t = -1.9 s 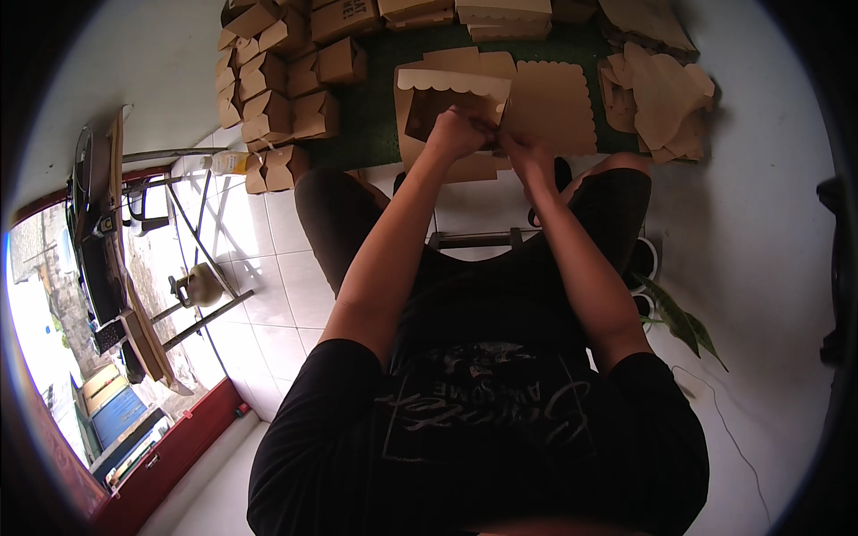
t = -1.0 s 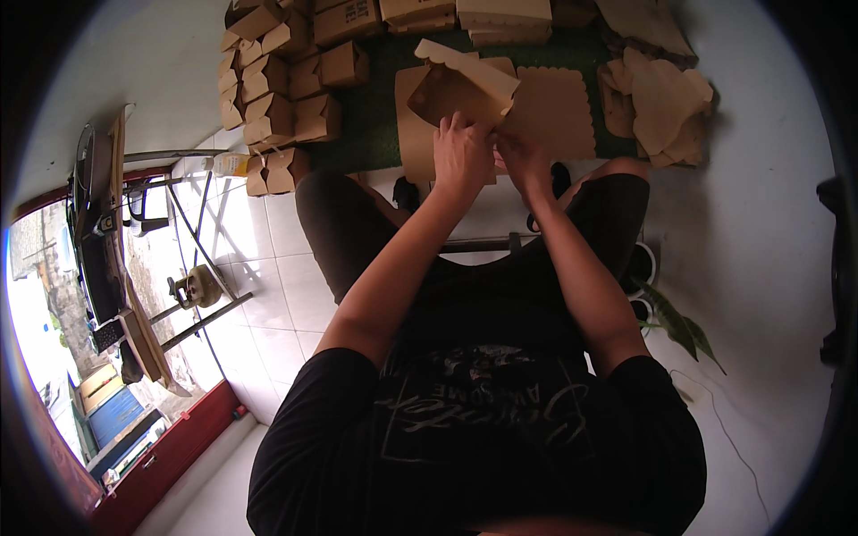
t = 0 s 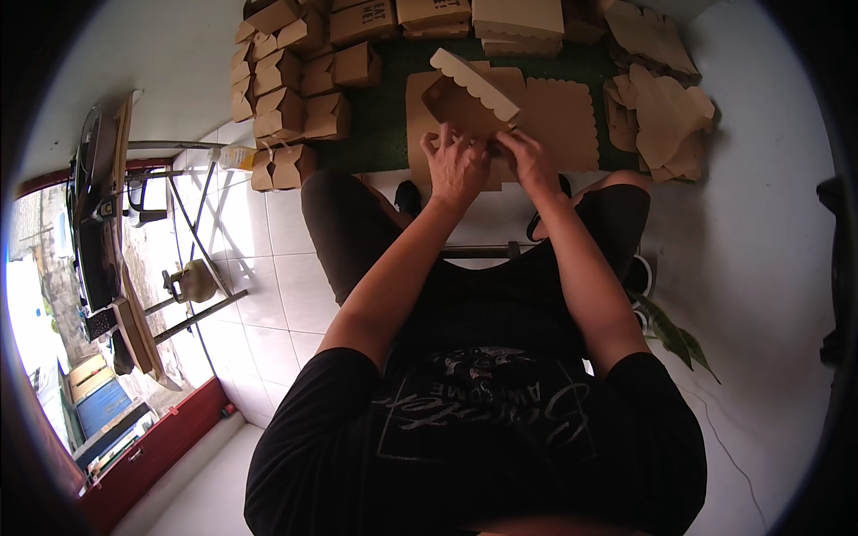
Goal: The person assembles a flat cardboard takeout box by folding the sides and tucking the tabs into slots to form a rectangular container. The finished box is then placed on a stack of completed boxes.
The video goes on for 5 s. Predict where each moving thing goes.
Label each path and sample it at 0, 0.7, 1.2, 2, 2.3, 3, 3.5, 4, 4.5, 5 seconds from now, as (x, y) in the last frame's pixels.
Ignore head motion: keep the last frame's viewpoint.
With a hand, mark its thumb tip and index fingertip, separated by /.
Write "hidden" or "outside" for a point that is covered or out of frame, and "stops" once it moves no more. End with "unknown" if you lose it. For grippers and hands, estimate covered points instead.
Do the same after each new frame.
brown cardboard takeout box with scalloped lid: (469, 96) (472, 93) (469, 95) (479, 118) (477, 114) (484, 113) (484, 116) (483, 112) (484, 121) (481, 122)
left hand: (481, 155)/(481, 146) (477, 153)/(477, 144) (483, 155)/(477, 143) (429, 121)/(424, 118) (432, 125)/(426, 124) (445, 123)/(429, 112) (439, 97)/(440, 74) (439, 93)/(440, 76) (432, 108)/(444, 86) (433, 117)/(442, 91)
right hand: (504, 147)/(494, 134) (504, 148)/(490, 135) (504, 148)/(488, 132) (506, 152)/(501, 145) (521, 142)/(524, 150) (525, 116)/(545, 101) (531, 103)/(533, 96) (529, 96)/(539, 91) (530, 108)/(530, 90) (531, 121)/(527, 95)

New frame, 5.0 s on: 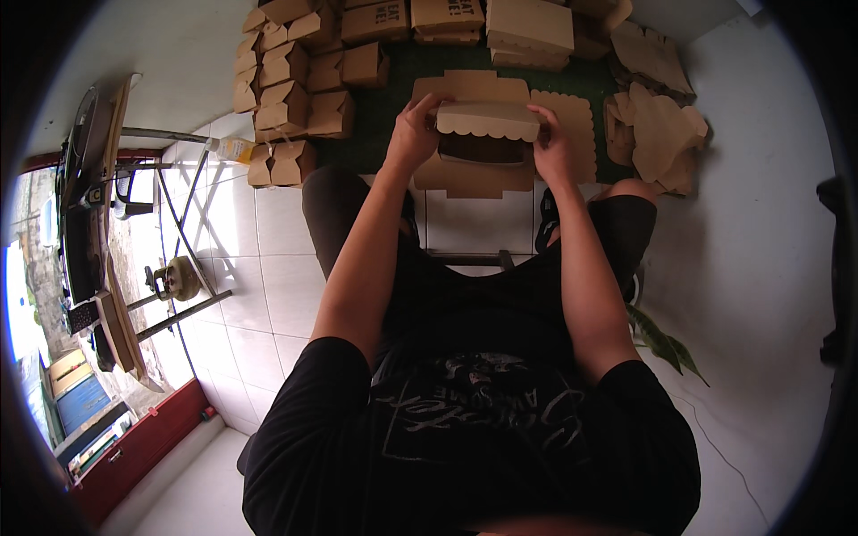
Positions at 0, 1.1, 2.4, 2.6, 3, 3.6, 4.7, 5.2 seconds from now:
brown cardboard takeout box with scalloped lid: (485, 130) (478, 133) (488, 120) (489, 119) (486, 116) (487, 113) (491, 107) (495, 107)
left hand: (439, 122)/(451, 96) (432, 124)/(435, 98) (454, 130)/(450, 140) (449, 124)/(450, 138) (452, 128)/(449, 137) (452, 126)/(446, 130) (473, 138)/(461, 92) (468, 132)/(465, 90)
right hand: (534, 132)/(531, 107) (530, 137)/(523, 113) (532, 129)/(530, 133) stops

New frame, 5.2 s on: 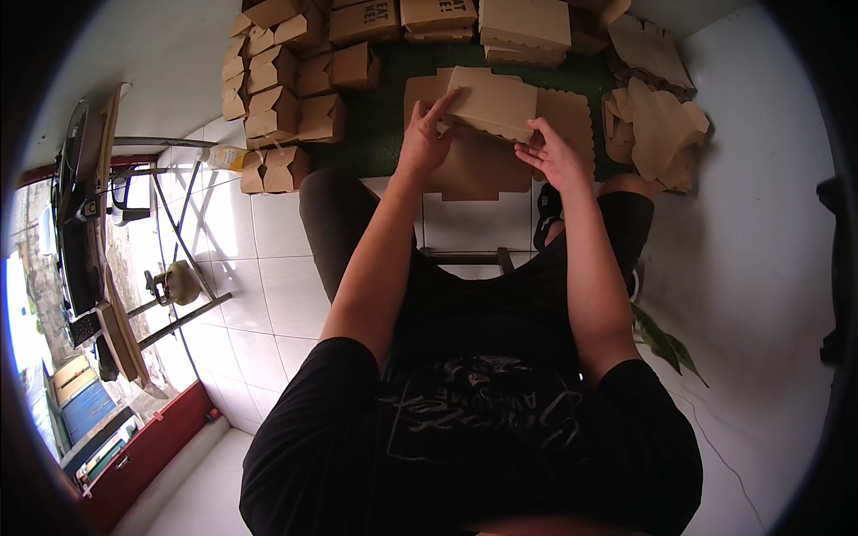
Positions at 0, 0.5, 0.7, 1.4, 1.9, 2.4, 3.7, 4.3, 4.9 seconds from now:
right hand: (528, 121)/(525, 128) (533, 118)/(529, 127) (531, 119)/(530, 129) (538, 121)/(535, 131) (539, 123)/(537, 129) (538, 121)/(536, 123) (539, 118)/(537, 118) (534, 121)/(536, 118) (535, 125)/(541, 112)

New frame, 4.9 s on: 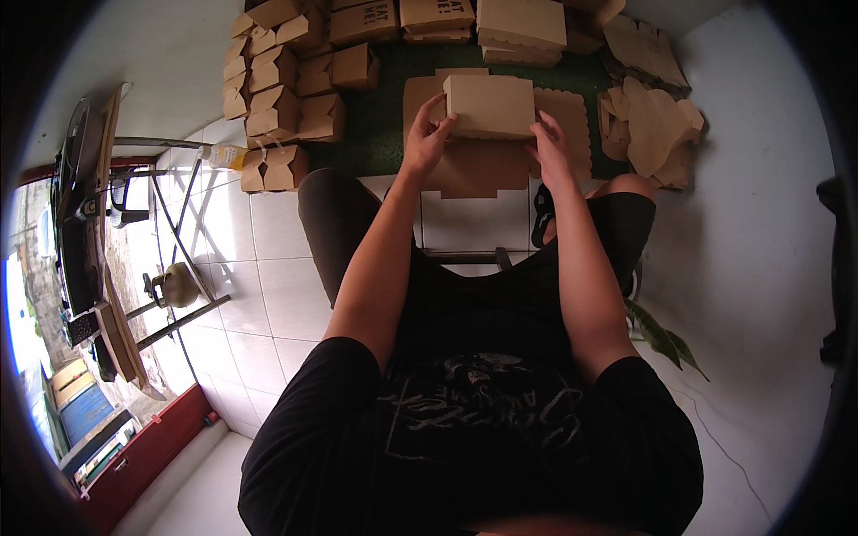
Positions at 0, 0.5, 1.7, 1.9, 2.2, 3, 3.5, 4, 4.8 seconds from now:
brown cardboard takeout box with scalloped lid: (489, 107) (487, 107) (482, 120) (486, 124) (487, 139) (468, 132) (505, 43) (520, 0) (521, 4)
left hand: (456, 115)/(447, 99) (450, 119)/(443, 103) (449, 109)/(432, 96) (449, 111)/(437, 99) (431, 104)/(427, 107) (434, 131)/(405, 112) (462, 49)/(439, 30) (502, 25)/outside (500, 41)/outside
right hand: (532, 124)/(537, 112) (526, 116)/(533, 110) (532, 108)/(527, 101) (534, 110)/(524, 110) (530, 115)/(519, 121) (521, 124)/(517, 115) (561, 64)/(562, 53) (562, 24)/(570, 11) (573, 22)/(587, 37)

